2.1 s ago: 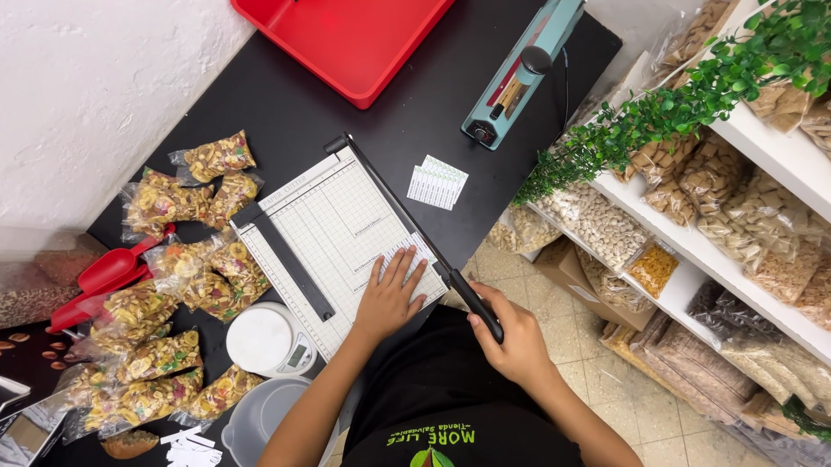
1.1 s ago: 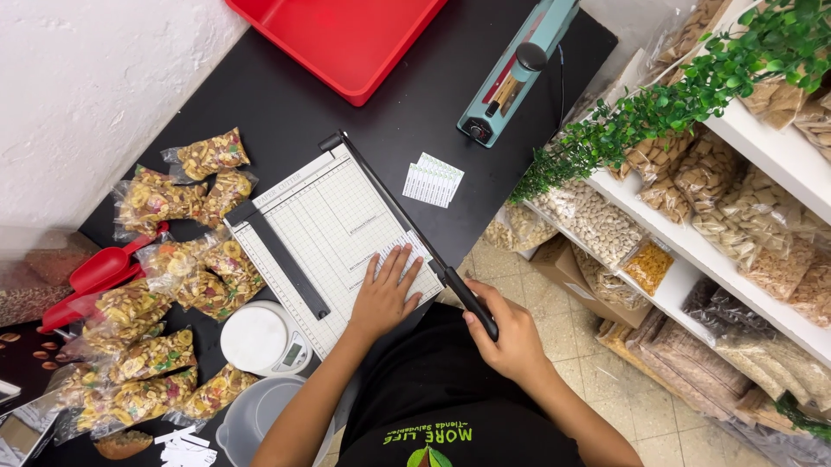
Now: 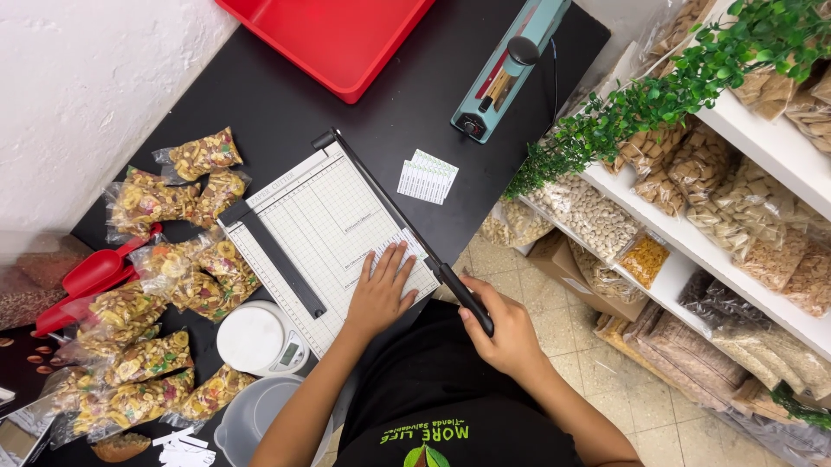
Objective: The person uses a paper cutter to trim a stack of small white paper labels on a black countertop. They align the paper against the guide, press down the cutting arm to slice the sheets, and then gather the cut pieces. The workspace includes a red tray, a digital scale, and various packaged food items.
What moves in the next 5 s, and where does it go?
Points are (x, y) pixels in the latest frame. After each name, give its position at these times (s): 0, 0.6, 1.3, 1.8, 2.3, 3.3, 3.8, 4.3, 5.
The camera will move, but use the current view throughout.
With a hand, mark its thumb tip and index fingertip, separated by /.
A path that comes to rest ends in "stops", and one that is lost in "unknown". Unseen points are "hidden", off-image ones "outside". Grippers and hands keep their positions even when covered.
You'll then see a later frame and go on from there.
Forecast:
right hand: (463, 313)/(460, 281) (463, 310)/(459, 278) (465, 309)/(461, 279) (465, 309)/(461, 280) (464, 319)/(464, 299) (472, 312)/(468, 289) stops

